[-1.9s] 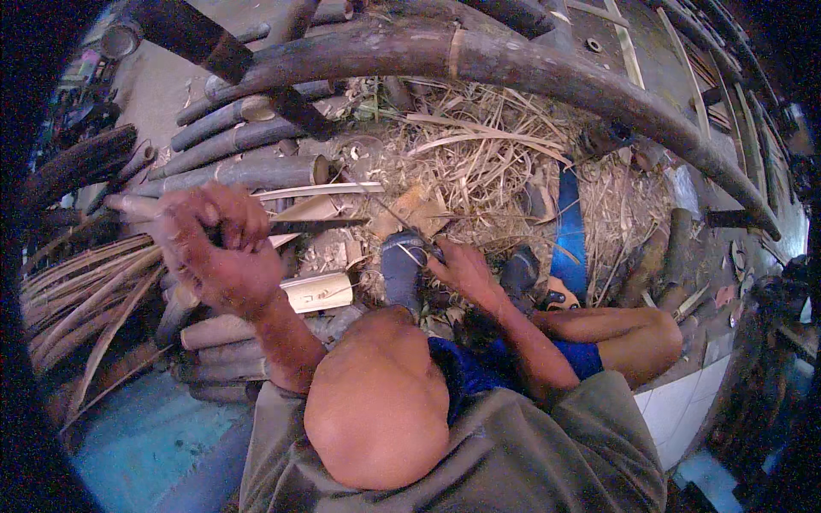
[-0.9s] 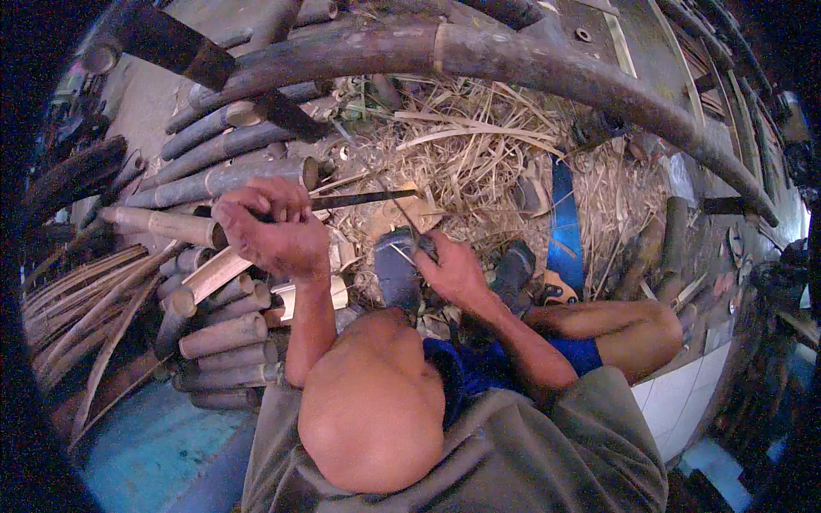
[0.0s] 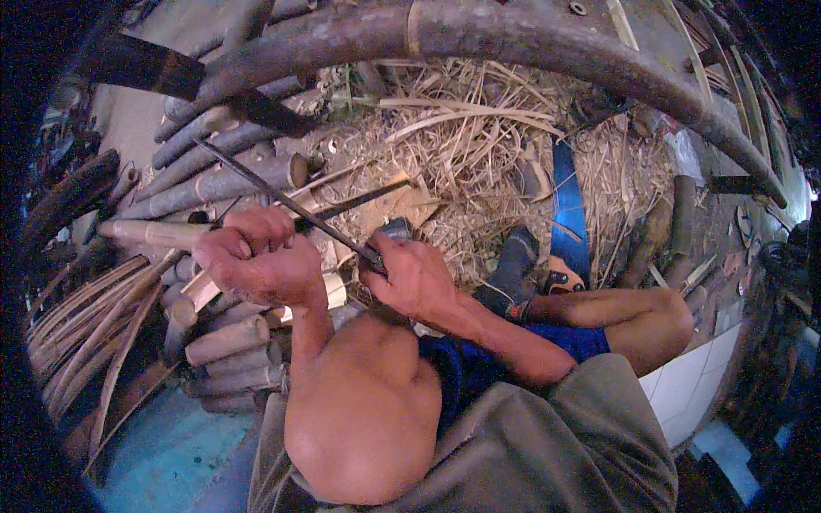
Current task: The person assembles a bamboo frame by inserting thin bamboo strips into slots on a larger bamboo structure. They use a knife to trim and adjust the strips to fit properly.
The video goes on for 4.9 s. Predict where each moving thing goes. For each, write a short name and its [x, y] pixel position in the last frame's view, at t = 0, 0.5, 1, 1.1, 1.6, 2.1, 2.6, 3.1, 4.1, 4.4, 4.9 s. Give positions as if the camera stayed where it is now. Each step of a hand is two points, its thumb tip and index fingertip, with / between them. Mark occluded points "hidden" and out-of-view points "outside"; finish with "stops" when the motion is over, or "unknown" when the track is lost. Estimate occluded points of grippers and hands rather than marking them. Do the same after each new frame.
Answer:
long knife with dark handle: [305, 214] [411, 197] [414, 203] [370, 181] [331, 193] [362, 188] [417, 194] [423, 198] [343, 201] [376, 201] [406, 202]
thin dark-skinned bamboo strip: [314, 218] [302, 210] [296, 201] [304, 200] [306, 208] [298, 209] [284, 214] [321, 226] [312, 204] [306, 202] [300, 198]
left hand: [183, 243]/[233, 246] [172, 236]/[226, 245] [181, 231]/[229, 211] [193, 230]/[237, 222] [199, 233]/[245, 242] [187, 233]/[233, 239] [189, 265]/[237, 241] [330, 245]/[337, 245] [219, 208]/[263, 214] [212, 212]/[252, 218] [205, 210]/[243, 215]
right hand: [373, 253]/[388, 238] [418, 225]/[431, 219] [423, 235]/[438, 220] [403, 242]/[417, 227] [375, 253]/[387, 234] [405, 234]/[421, 225] [430, 228]/[446, 221] [433, 230]/[444, 228] [374, 251]/[385, 234] [388, 243]/[401, 229] [412, 231]/[424, 224]

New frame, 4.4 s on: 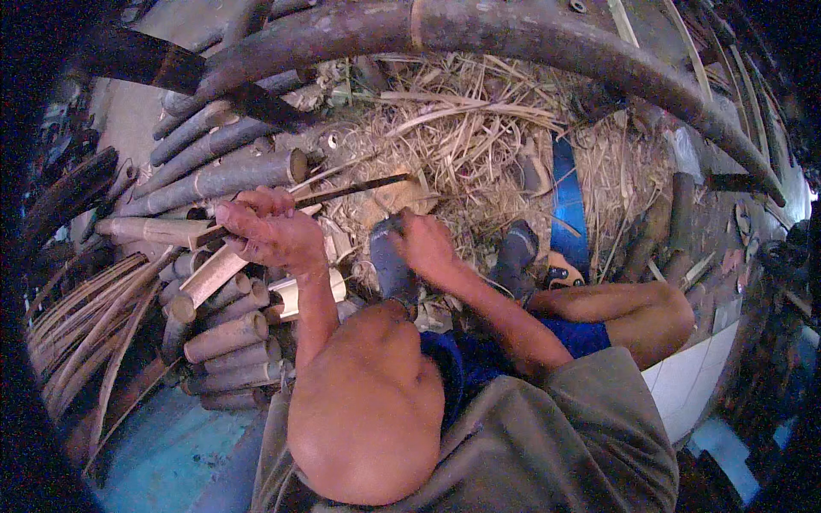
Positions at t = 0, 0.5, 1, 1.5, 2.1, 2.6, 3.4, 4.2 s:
long knife with dark handle: [375, 201] [404, 202] [397, 192] [341, 206] [417, 186] [418, 184] [358, 164] [311, 103]
thin dark-skinned bamboo strip: [305, 201] [300, 198] [320, 189] [303, 202] [303, 199] [349, 257] [257, 157] [351, 157]
left hand: [213, 212]/[253, 218] [206, 210]/[243, 215] [238, 204]/[267, 207] [228, 212]/[261, 215] [232, 205]/[258, 209] [339, 237]/[357, 227] [290, 168]/[293, 162] [367, 163]/[351, 142]
right hand: [387, 242]/[400, 229] [411, 231]/[422, 224] [409, 232]/[425, 224] [388, 243]/[401, 229] [421, 224]/[435, 221] [427, 223]/[441, 218] [400, 254]/[402, 239] [369, 185]/[360, 188]

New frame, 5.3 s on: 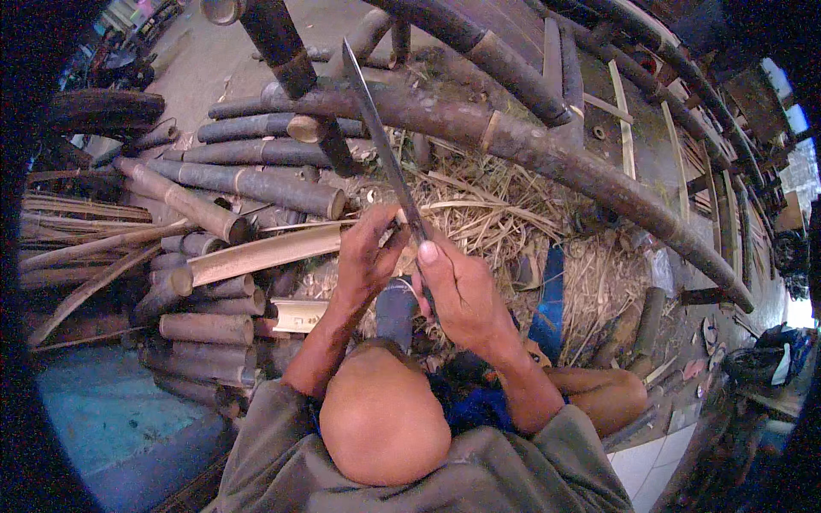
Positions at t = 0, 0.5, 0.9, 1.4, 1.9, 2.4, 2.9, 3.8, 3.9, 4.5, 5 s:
long knife with dark handle: [391, 164] [375, 143] [352, 174] [379, 225] [373, 226] [401, 254] [394, 256] [434, 259] [427, 255] [428, 266] [366, 222]
thin dark-skinned bamboo strip: [399, 218] [386, 206] [362, 211] [376, 219] [377, 222] [384, 226] [369, 225] [387, 209] [387, 209] [379, 217] [397, 220]
left hand: [405, 231]/[401, 207] [392, 223]/[388, 203] [362, 199]/[360, 217] [327, 206]/[348, 210] [348, 189]/[361, 194] [316, 191]/[328, 186] [304, 191]/[317, 191] [317, 165]/[334, 178] [308, 169]/[333, 182] [282, 186]/[314, 201] [339, 181]/[342, 210]
right hand: [423, 244]/[410, 224] [411, 234]/[406, 200] [388, 244]/[387, 215] [396, 277]/[407, 265] [404, 291]/[413, 287] [409, 286]/[420, 281] [413, 287]/[422, 285] [432, 291]/[442, 294] [425, 290]/[436, 291] [426, 293]/[438, 289] [393, 291]/[402, 280]

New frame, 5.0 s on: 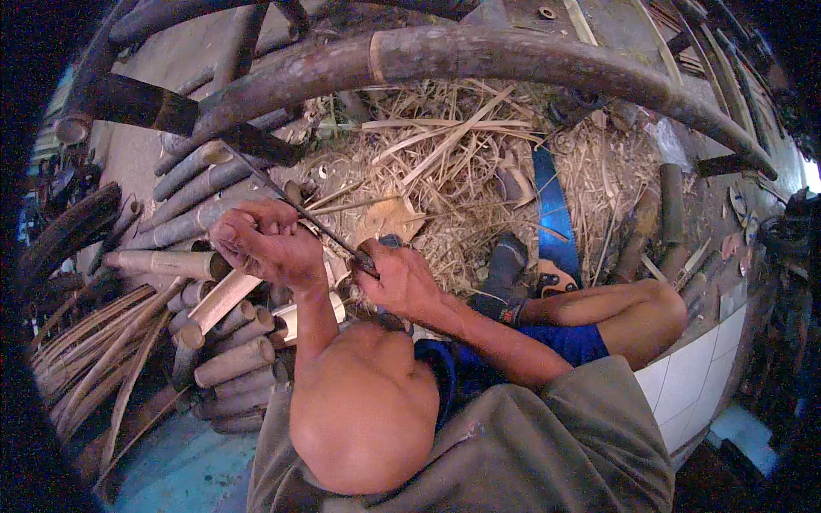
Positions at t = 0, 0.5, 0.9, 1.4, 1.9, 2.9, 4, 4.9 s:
long knife with dark handle: [305, 214] [373, 211] [410, 208] [348, 207] [342, 216] [363, 209] [387, 198] [389, 199]
thin dark-skinned bamboo strip: [308, 213] [287, 221] [284, 201] [304, 236] [334, 250] [345, 263] [327, 279] [324, 274]
left hand: [224, 212]/[251, 231] [193, 230]/[221, 240] [251, 198]/[268, 198] [307, 241]/[316, 251] [335, 264]/[344, 265] [338, 282]/[349, 268] [338, 266]/[349, 243] [340, 268]/[346, 248]
right hand: [361, 273]/[369, 255] [402, 259]/[413, 242] [431, 248]/[442, 234] [405, 229]/[414, 213] [396, 226]/[407, 207] [420, 224]/[427, 207] [409, 235]/[423, 224] [420, 237]/[429, 227]

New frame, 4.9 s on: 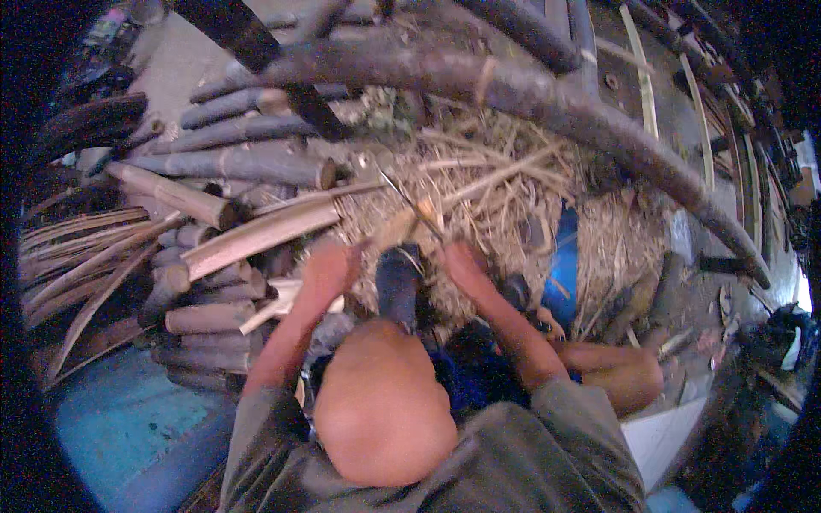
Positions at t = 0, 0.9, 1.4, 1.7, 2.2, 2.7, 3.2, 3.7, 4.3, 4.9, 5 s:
long knife with dark handle: [416, 208] [433, 212] stops
thin dark-skinned bamboo strip: [336, 260] [376, 22] outside outside outside outside outside outside outside outside outside
left hand: [354, 260]/[365, 242] [383, 44]/outside outside outside outside outside outside outside outside outside outside
right hand: [434, 253]/[445, 247] [512, 94]/[519, 97] [560, 21]/[573, 5] [526, 18]/[535, 3] outside outside outside outside outside outside outside

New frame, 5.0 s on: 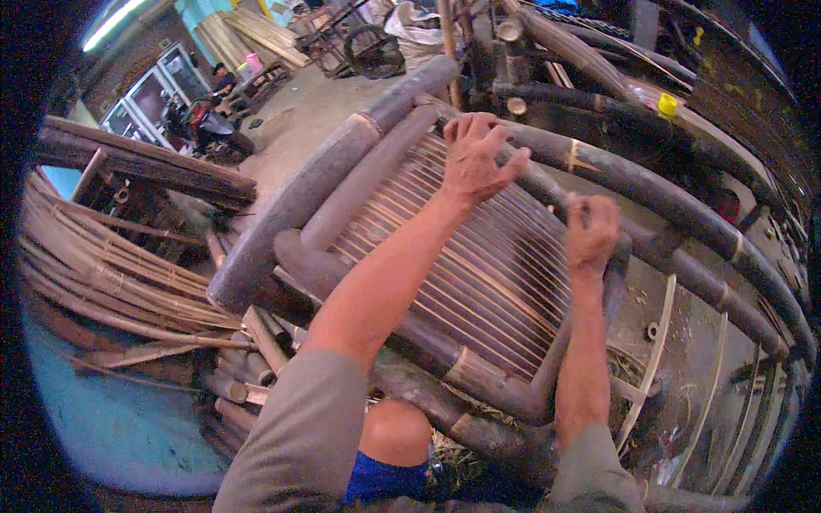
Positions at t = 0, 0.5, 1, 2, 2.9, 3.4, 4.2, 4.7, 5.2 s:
thin dark-skinned bamboo strip: [520, 180] [510, 193] [524, 204] [517, 195] [503, 197] stops
left hand: [524, 153]/[510, 133] [505, 169]/[484, 164] [521, 194]/[509, 182] [534, 226]/[540, 203] [554, 312]/[568, 274] [548, 322]/[561, 286] [548, 321]/[561, 287] [551, 319]/[564, 283] [554, 311]/[569, 274]
right hand: [572, 201]/[582, 200] [564, 221]/[568, 240] [556, 215]/[555, 232] [636, 280]/[657, 277] [649, 321]/[647, 335] [647, 327]/[646, 346] [648, 328]/[645, 345] [649, 327]/[652, 343] [654, 341]/[661, 342]

